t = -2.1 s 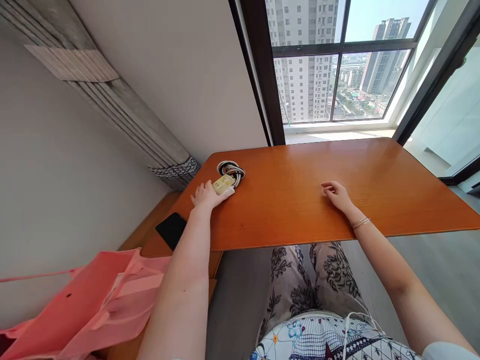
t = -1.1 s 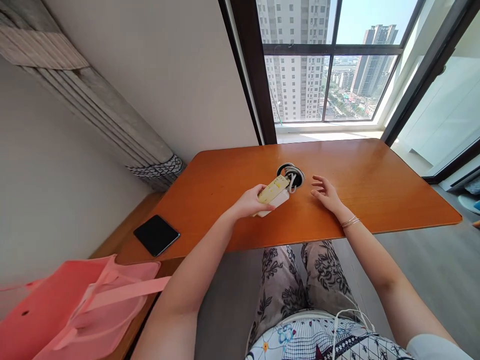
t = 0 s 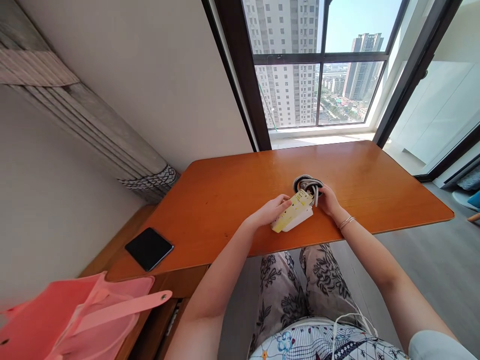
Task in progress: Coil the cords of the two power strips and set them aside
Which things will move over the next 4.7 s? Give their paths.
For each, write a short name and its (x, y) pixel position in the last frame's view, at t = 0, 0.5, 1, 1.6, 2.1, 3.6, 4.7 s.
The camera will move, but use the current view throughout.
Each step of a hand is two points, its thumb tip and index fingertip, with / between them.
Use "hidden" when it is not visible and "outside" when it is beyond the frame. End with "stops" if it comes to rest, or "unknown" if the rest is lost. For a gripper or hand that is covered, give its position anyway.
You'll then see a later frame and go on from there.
yellowed power strip with black cord: (293, 210) (289, 220) (286, 224) (292, 229) (291, 227) (282, 184) (268, 185)
small white power strip with blue sockets: (299, 219) (300, 226) (299, 226) (277, 235) (275, 235) (271, 190) (259, 185)
left hand: (294, 204)/(291, 204) (298, 191)/(298, 188) (290, 187)/(290, 186) (286, 186)/(282, 185) (282, 187)/(279, 184) (270, 187)/(276, 180) (259, 184)/(260, 177)
right hand: (316, 189)/(310, 187) (314, 195)/(306, 187) (305, 191)/(304, 191) (305, 192)/(305, 194) (302, 198)/(304, 195) (340, 173)/(340, 179) (317, 190)/(317, 189)

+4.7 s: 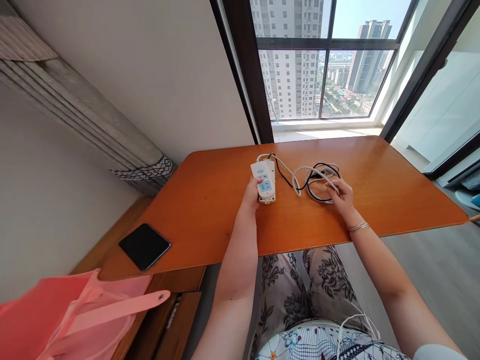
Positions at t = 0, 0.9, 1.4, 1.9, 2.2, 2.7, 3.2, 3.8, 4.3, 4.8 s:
yellowed power strip with black cord: (271, 180) (269, 183) (282, 186) (283, 181) (305, 159) (321, 152) (323, 158) (292, 187) (290, 193) (294, 194)
small white power strip with blue sockets: (263, 181) (258, 183) (259, 182) (259, 185) (262, 187) (263, 184) (264, 180) (265, 174) (262, 175) (250, 177)
right hand: (325, 188)/(325, 187) (312, 199)/(302, 206) (278, 185)/(283, 181) (282, 178)/(290, 176) (306, 159)/(309, 152) (323, 147)/(323, 142) (321, 153)/(317, 156) (288, 189)/(298, 182) (306, 159)/(300, 156) (304, 205)/(296, 185)

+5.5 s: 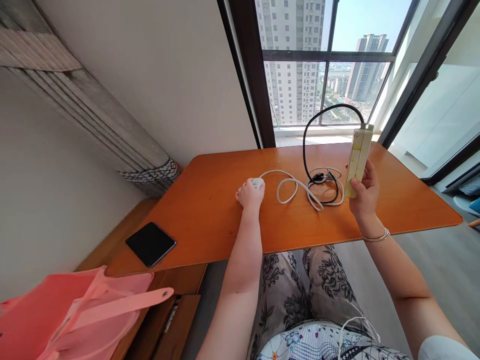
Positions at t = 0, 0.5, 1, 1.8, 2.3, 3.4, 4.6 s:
yellowed power strip with black cord: (359, 161) (306, 178) (222, 166) (252, 188) (284, 218) (288, 219) (289, 236)
left hand: (262, 183)/(254, 179) (306, 159)/(315, 159) (167, 135)/(236, 123) (235, 170)/(268, 158) (282, 194)/(288, 193) (294, 169)/(297, 167) (305, 195)/(305, 206)
right hand: (350, 178)/(360, 157) (322, 193)/(311, 172) (334, 188)/(336, 187) (377, 97)/(369, 99) (339, 152)/(339, 156) unknown

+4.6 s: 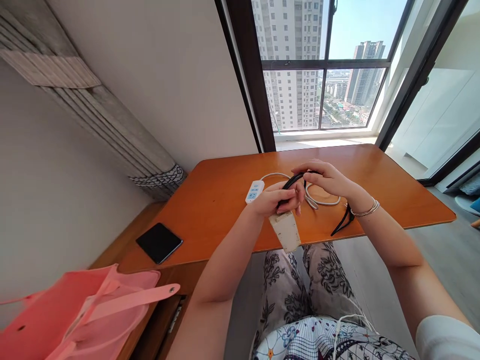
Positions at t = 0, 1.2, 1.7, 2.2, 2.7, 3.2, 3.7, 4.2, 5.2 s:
yellowed power strip with black cord: (285, 229) (292, 205) (280, 232) (287, 216) (298, 210) (299, 210) (299, 218) (302, 216) (287, 224)
left hand: (298, 191)/(300, 202) (313, 181)/(315, 178) (302, 198)/(296, 201) (298, 166)/(298, 177) (278, 157)/(281, 173) (304, 179)/(312, 165) (301, 194)/(311, 177) (309, 195)/(314, 175) (306, 189)/(304, 183)
right hand: (300, 178)/(295, 176) (307, 196)/(303, 197) (300, 197)/(287, 179) (303, 165)/(303, 163) (309, 180)/(308, 179) (296, 213)/(292, 200) (307, 197)/(300, 185) (331, 179)/(314, 190) (310, 190)/(312, 175)

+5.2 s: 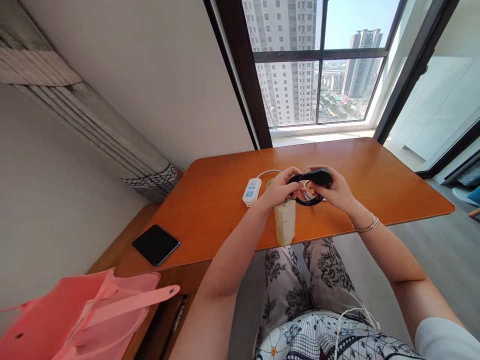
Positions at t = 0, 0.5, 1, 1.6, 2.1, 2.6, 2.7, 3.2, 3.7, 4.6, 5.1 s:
yellowed power strip with black cord: (285, 222) (288, 220) (282, 222) (281, 224) (280, 225) (281, 223) (283, 223) (287, 223) (288, 224) (297, 222) (295, 208)
left hand: (304, 186)/(301, 180) (304, 173)/(306, 161) (301, 165)/(301, 168) (312, 180)/(306, 177) (312, 180)/(302, 179) (308, 172)/(302, 180) (308, 169)/(302, 175) (308, 170)/(307, 174) (313, 177)/(305, 173) (298, 162)/(294, 173) (278, 147)/(280, 164)
right hand: (308, 187)/(310, 171) (312, 176)/(311, 172) (310, 182)/(307, 177) (313, 175)/(311, 169) (313, 175)/(311, 181) (314, 173)/(310, 178) (313, 175)/(310, 172) (305, 178)/(309, 171) (311, 174)/(312, 167) (316, 181)/(311, 184) (295, 217)/(296, 192)

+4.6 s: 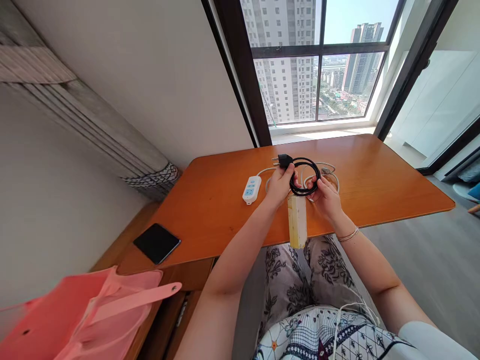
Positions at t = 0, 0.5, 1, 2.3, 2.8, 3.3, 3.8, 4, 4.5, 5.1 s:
yellowed power strip with black cord: (297, 220) (295, 206) (307, 206) (311, 209) (309, 211) (307, 212) stops
left hand: (298, 160)/(293, 171) (276, 145)/(279, 162) (297, 177)/(296, 177) (302, 181)/(301, 179) (297, 188)/(304, 179) (300, 183)/(296, 177) (293, 180)/(299, 179) (295, 180)/(300, 176) (295, 184)/(302, 180) (294, 188)/(299, 185)
right hand: (316, 179)/(310, 182) (294, 215)/(296, 190) (300, 224)/(296, 197) (307, 199)/(300, 193) (308, 200)/(297, 192) (306, 200)/(308, 185) (304, 202)/(315, 179) (303, 203)/(310, 182) (313, 201)/(301, 191) (314, 202)/(316, 186)

